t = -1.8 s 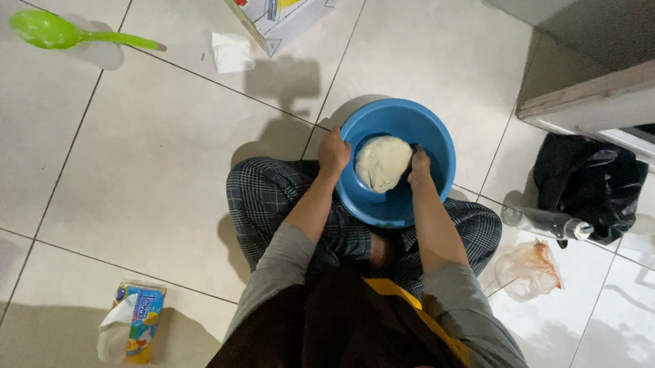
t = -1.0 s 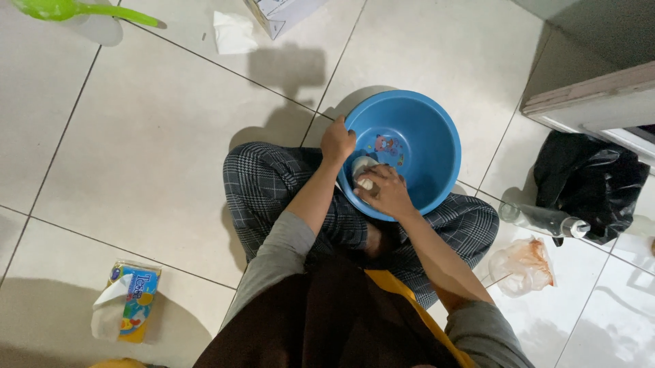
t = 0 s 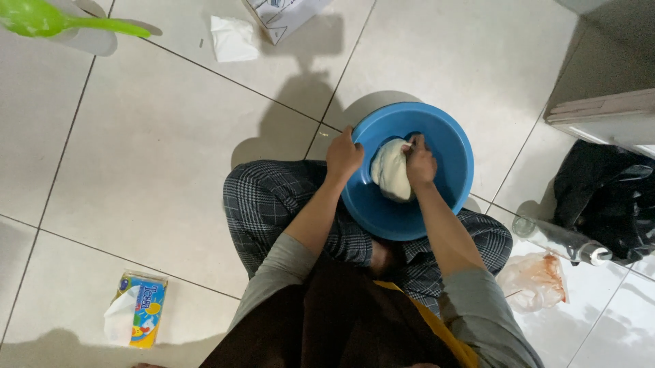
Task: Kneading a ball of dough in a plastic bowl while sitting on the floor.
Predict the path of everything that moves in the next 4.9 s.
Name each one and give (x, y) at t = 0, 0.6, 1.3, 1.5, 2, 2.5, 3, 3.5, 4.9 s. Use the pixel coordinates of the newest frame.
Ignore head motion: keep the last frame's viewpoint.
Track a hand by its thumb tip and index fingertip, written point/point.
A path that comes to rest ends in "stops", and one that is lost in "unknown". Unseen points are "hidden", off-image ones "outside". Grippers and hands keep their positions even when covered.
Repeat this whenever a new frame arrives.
ball of white dough: (395, 169) (378, 162) (370, 180) (378, 200) (398, 185) (393, 170) (381, 165) (375, 180) (383, 168)
left hand: (356, 144)/(348, 129) (361, 127)/(348, 128) (365, 125)/(351, 126) (362, 127)/(346, 124) (358, 130)/(343, 125) (361, 132)/(344, 130) (364, 130)/(349, 130) (362, 129)/(347, 128) (356, 131)/(342, 126)
right hand: (404, 145)/(413, 145) (373, 131)/(388, 125) (351, 190)/(358, 179) (370, 209)/(379, 215) (420, 187)/(421, 191) (404, 154)/(424, 144) (377, 128)/(392, 135) (366, 163)/(364, 164) (396, 149)/(403, 146)

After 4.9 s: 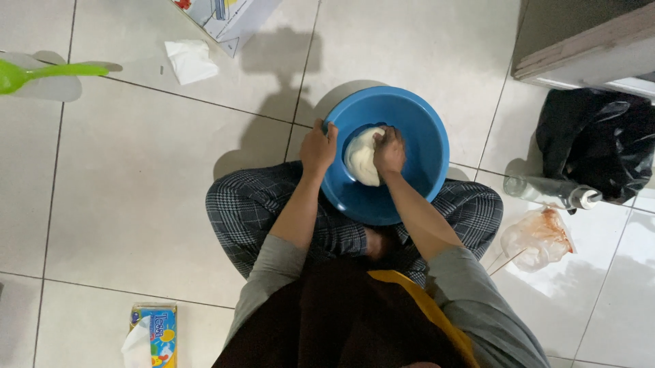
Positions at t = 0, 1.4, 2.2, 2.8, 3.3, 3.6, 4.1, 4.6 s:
ball of white dough: (367, 155) (363, 187) (358, 151) (363, 151) (368, 197) (368, 189) (365, 164) (366, 155)
right hand: (375, 134)/(382, 130) (367, 209)/(374, 182) (351, 141)/(361, 125) (355, 140)/(367, 124) (368, 200)/(370, 179) (351, 199)/(361, 175) (338, 148)/(346, 139) (342, 123)/(358, 132)

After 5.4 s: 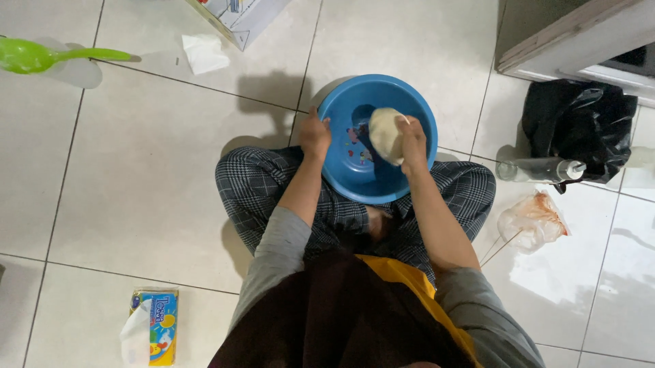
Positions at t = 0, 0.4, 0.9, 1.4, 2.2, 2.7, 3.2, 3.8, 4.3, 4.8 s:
ball of white dough: (389, 135) (369, 140) (369, 139) (347, 155) (346, 171) (351, 151) (354, 146) (371, 170) (373, 134) (367, 143)
left hand: (327, 119)/(311, 109) (324, 118)/(309, 114) (331, 113)/(315, 113) (320, 109)/(319, 121) (318, 109)/(317, 121) (326, 106)/(317, 118) (329, 117)/(314, 113) (328, 117)/(312, 109) (326, 115)/(312, 109) (327, 119)/(317, 111)
right hand: (403, 116)/(401, 118) (352, 173)/(351, 162) (399, 116)/(400, 125) (334, 124)/(347, 136) (329, 164)/(337, 157) (338, 125)/(344, 129) (345, 113)/(353, 123) (374, 154)/(376, 156) (361, 158)/(361, 149) (379, 156)/(381, 140)

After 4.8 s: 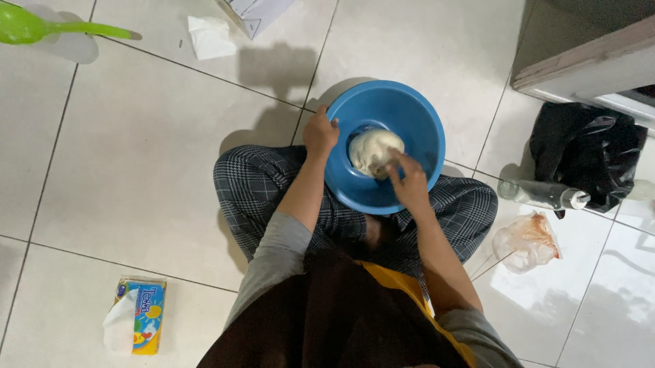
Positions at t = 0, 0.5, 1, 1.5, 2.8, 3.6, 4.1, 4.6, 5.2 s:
ball of white dough: (376, 152) (368, 154) (361, 175) (362, 174) (360, 170) (390, 132) (373, 144) (371, 154) (360, 170)
left hand: (335, 121)/(326, 111) (335, 119)/(326, 109) (338, 118)/(327, 114) (337, 119)/(327, 116) (330, 118)/(314, 108) (333, 121)/(320, 111) (331, 119)/(319, 110) (336, 118)/(318, 109) (331, 105)/(323, 111)
right hand: (387, 166)/(390, 151) (367, 119)/(374, 133) (350, 183)/(352, 173) (357, 180)/(357, 159) (355, 155)/(371, 166) (382, 136)/(381, 131) (361, 167)/(362, 161) (372, 173)/(370, 163) (347, 147)/(359, 150)

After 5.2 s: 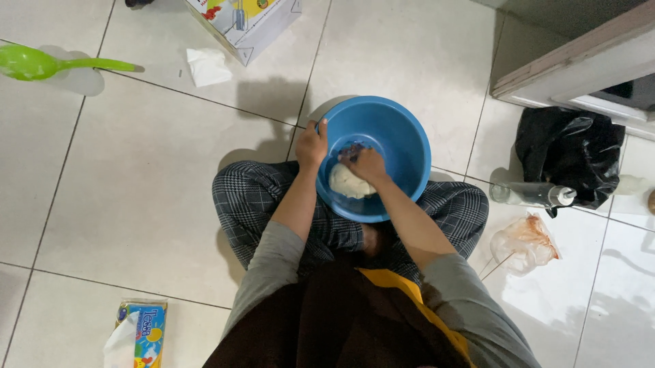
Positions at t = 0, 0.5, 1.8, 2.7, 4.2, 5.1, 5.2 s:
ball of white dough: (353, 179) (354, 187) (360, 157) (360, 195) (356, 167) (346, 180) (347, 176)
left hand: (322, 119)/(316, 127) (320, 122)/(313, 128) (333, 132)/(316, 132) (323, 136)/(311, 123) (321, 122)/(316, 134) stops
right hand: (340, 157)/(351, 160) (328, 190)/(337, 177) (346, 122)/(354, 127) (357, 206)/(363, 182) (366, 127)/(371, 138) (334, 187)/(345, 166) (333, 178)/(346, 160)

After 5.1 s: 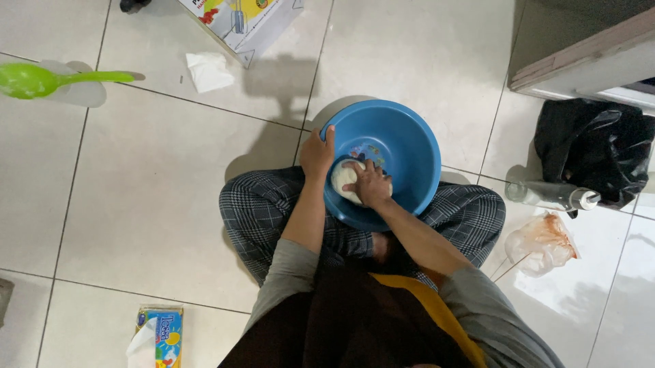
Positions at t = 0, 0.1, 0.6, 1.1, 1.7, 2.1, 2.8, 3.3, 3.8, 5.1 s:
ball of white dough: (355, 181) (356, 177) (362, 167) (364, 160) (367, 175) (364, 202) (375, 164) (375, 166) (370, 171) (364, 176)
left hand: (331, 127)/(320, 134) (331, 127)/(318, 133) (334, 127)/(320, 138) (336, 131)/(323, 144) (330, 141)/(320, 135) (329, 139)/(313, 131) (332, 140)/(317, 133) (334, 133)/(323, 133) (335, 134)/(324, 132) (334, 141)/(322, 138)
right hand: (343, 189)/(354, 166) (341, 180)/(355, 160) (349, 151)/(361, 143) (356, 137)/(366, 133) (358, 162)/(369, 151) (365, 200)/(367, 190) (367, 193)/(355, 181) (370, 186)/(374, 184) (368, 134)/(379, 143) (343, 158)/(352, 151)

